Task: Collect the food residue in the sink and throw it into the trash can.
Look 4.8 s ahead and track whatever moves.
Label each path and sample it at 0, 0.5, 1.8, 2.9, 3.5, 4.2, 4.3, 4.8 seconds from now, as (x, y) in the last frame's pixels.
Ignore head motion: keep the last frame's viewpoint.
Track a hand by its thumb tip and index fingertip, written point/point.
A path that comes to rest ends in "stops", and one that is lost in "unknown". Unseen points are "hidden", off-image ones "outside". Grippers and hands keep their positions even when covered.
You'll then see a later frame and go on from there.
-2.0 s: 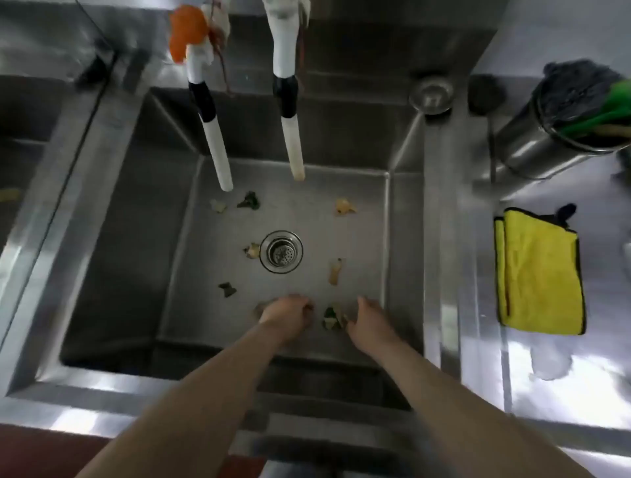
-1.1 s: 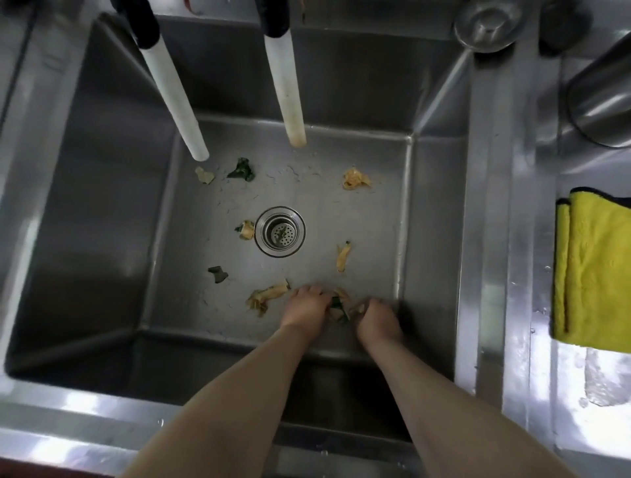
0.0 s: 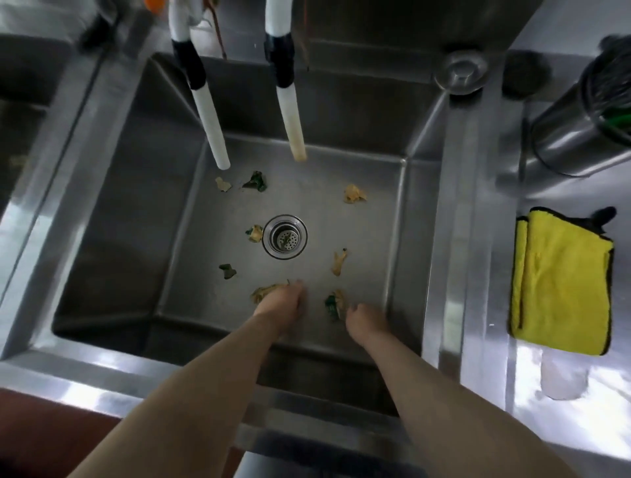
long tan peel: (266, 292) (274, 290) hidden (238, 254) hidden hidden hidden hidden
yellow scrap with green tip: (255, 234) (255, 234) (255, 234) (255, 234) (255, 229) (241, 220) (236, 221) (231, 216)
left hand: (300, 303)/(301, 302) (271, 291)/(269, 279) (229, 263)/(227, 263) (225, 260)/(232, 251) (259, 236)/(254, 220) (240, 226)/(238, 223) (236, 227)/(238, 223) (229, 220)/(229, 221)
right hand: (353, 301)/(351, 319) (336, 305)/(342, 289) (332, 273)/(339, 278) (338, 255)/(343, 260) (346, 219)/(346, 238) (348, 206)/(360, 197) (347, 204)/(361, 190) (337, 205)/(346, 208)

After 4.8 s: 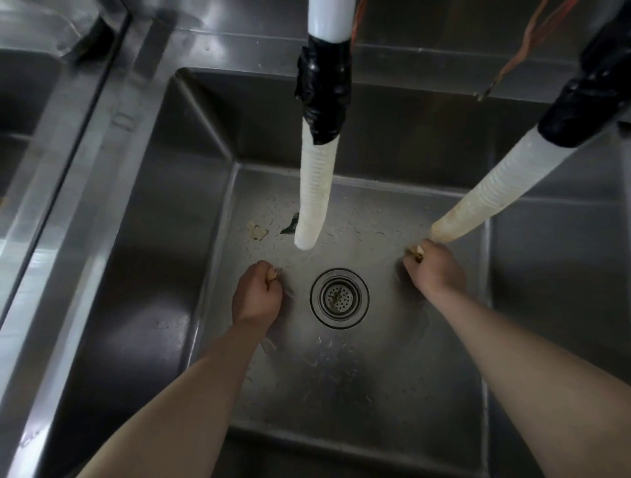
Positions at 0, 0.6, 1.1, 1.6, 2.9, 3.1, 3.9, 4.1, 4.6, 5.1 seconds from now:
small pale leaf scrap: (257, 231) (257, 231) (259, 235) (259, 260) hidden hidden hidden hidden hidden hidden
dark green leaf scrap: (291, 226) (291, 226) (291, 223) (305, 258) hidden hidden hidden hidden hidden hidden
left hand: (269, 281)/(271, 284) (242, 257)/(253, 247) (258, 242)/(256, 226) (255, 257)/(252, 262) (414, 379)/(425, 356) (501, 427)/(521, 408) outside outside outside outside
right hand: (407, 255)/(419, 259) (349, 229)/(352, 240) (317, 245)/(304, 223) (328, 255)/(327, 255) (461, 362)/(469, 355) (507, 386)/(499, 406) outside outside outside outside

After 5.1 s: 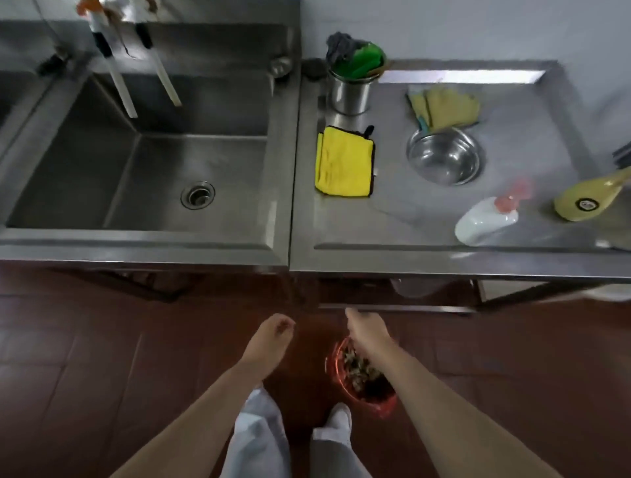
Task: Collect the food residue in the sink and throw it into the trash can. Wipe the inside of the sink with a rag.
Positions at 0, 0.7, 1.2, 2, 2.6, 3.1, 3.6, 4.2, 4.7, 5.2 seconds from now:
yellow rag with black trim: (345, 162) (345, 162) (345, 162) (345, 162) (345, 162) (345, 162) (345, 162) (345, 162) (346, 160) (323, 149)
left hand: (291, 328)/(297, 326) (325, 339)/(330, 340) (321, 337)/(326, 338) (328, 320)/(337, 322) (273, 289)/(289, 296) (211, 235)/(210, 252) (208, 217)/(214, 212) (227, 193)/(234, 185) (229, 192)/(237, 183) (233, 172)/(239, 171)
right hand: (348, 310)/(350, 326) (388, 346)/(389, 348) (391, 337)/(390, 348) (399, 322)/(390, 332) (362, 287)/(354, 295) (299, 235)/(302, 247) (286, 205)/(282, 211) (318, 187)/(324, 177) (327, 171)/(328, 172) (329, 128)/(321, 137)

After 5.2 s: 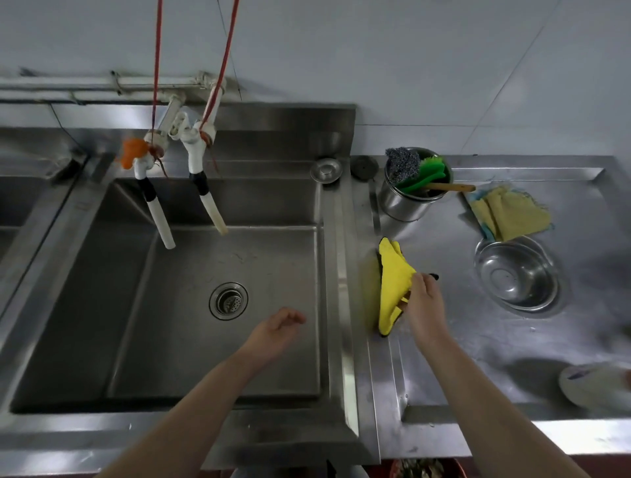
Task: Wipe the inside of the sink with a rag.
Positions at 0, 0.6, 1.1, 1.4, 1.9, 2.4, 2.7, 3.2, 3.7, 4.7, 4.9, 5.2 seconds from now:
yellow rag with black trim: (395, 284) (346, 288) (334, 286) (291, 279) (260, 273) (272, 231) (279, 273) (280, 279) (283, 272) (295, 260) (296, 267) (296, 280)
left hand: (299, 328)/(305, 323) (337, 298)/(333, 255) (312, 268)/(319, 268) (267, 256)/(274, 254) (253, 264)/(258, 263) (268, 241)/(269, 232) (287, 294)/(294, 279) (293, 271)/(286, 258) (302, 266)/(292, 250) (315, 256)/(310, 238) (315, 266)/(310, 247) (319, 284)/(310, 260)
right hand: (415, 276)/(404, 285) (342, 267)/(340, 273) (353, 269)/(341, 273) (344, 271)/(341, 260) (318, 246)/(334, 219) (322, 250)/(334, 223) (322, 252)/(333, 224) (323, 251)/(333, 224) (315, 240)/(331, 221) (319, 239)/(330, 220) stops

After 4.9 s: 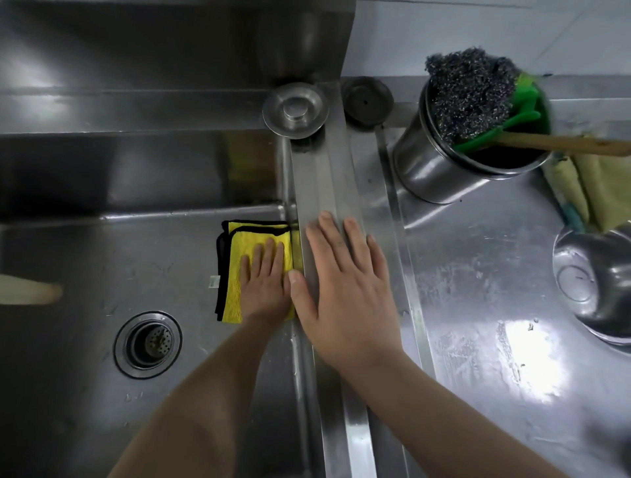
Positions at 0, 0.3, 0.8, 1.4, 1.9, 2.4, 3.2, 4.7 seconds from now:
yellow rag with black trim: (256, 272) (259, 291) (261, 332) (260, 385) (259, 418) (259, 433) (254, 411) (196, 258)
left hand: (287, 272)/(277, 242) (295, 297)/(278, 262) (292, 334)/(283, 303) (296, 398)/(288, 365) (292, 449)/(295, 408) (270, 475)/(289, 449) (243, 454)/(278, 419) (224, 274)/(221, 240)

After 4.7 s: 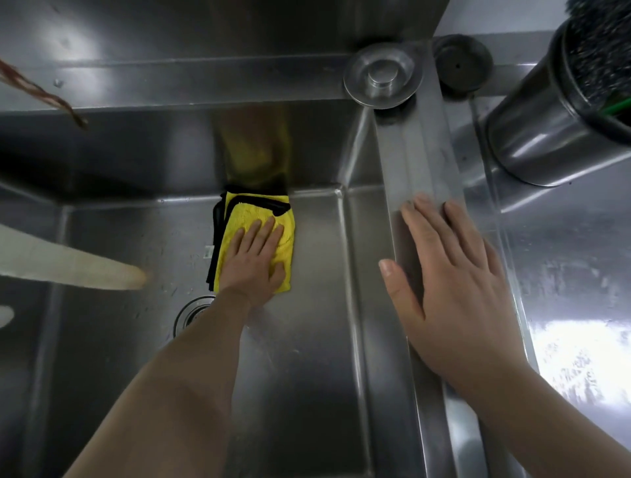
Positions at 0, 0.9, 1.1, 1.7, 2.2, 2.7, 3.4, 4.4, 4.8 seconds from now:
yellow rag with black trim: (252, 243) (243, 234) (245, 247) (255, 324) (253, 362) (254, 385) (254, 411) (249, 406) (242, 442)
left hand: (280, 261)/(277, 225) (274, 241)/(261, 208) (275, 259)/(262, 227) (283, 351)/(275, 312) (276, 399)/(276, 358) (263, 431)/(277, 391) (232, 436)/(241, 399) outside outside
right hand: (387, 257)/(406, 203) (394, 253)/(409, 201) (394, 254)/(409, 202) (393, 256)/(414, 206) (393, 257)/(414, 211) (417, 260)/(430, 209) (278, 371)/(254, 328) (242, 463)/(231, 412) outside/(216, 477)

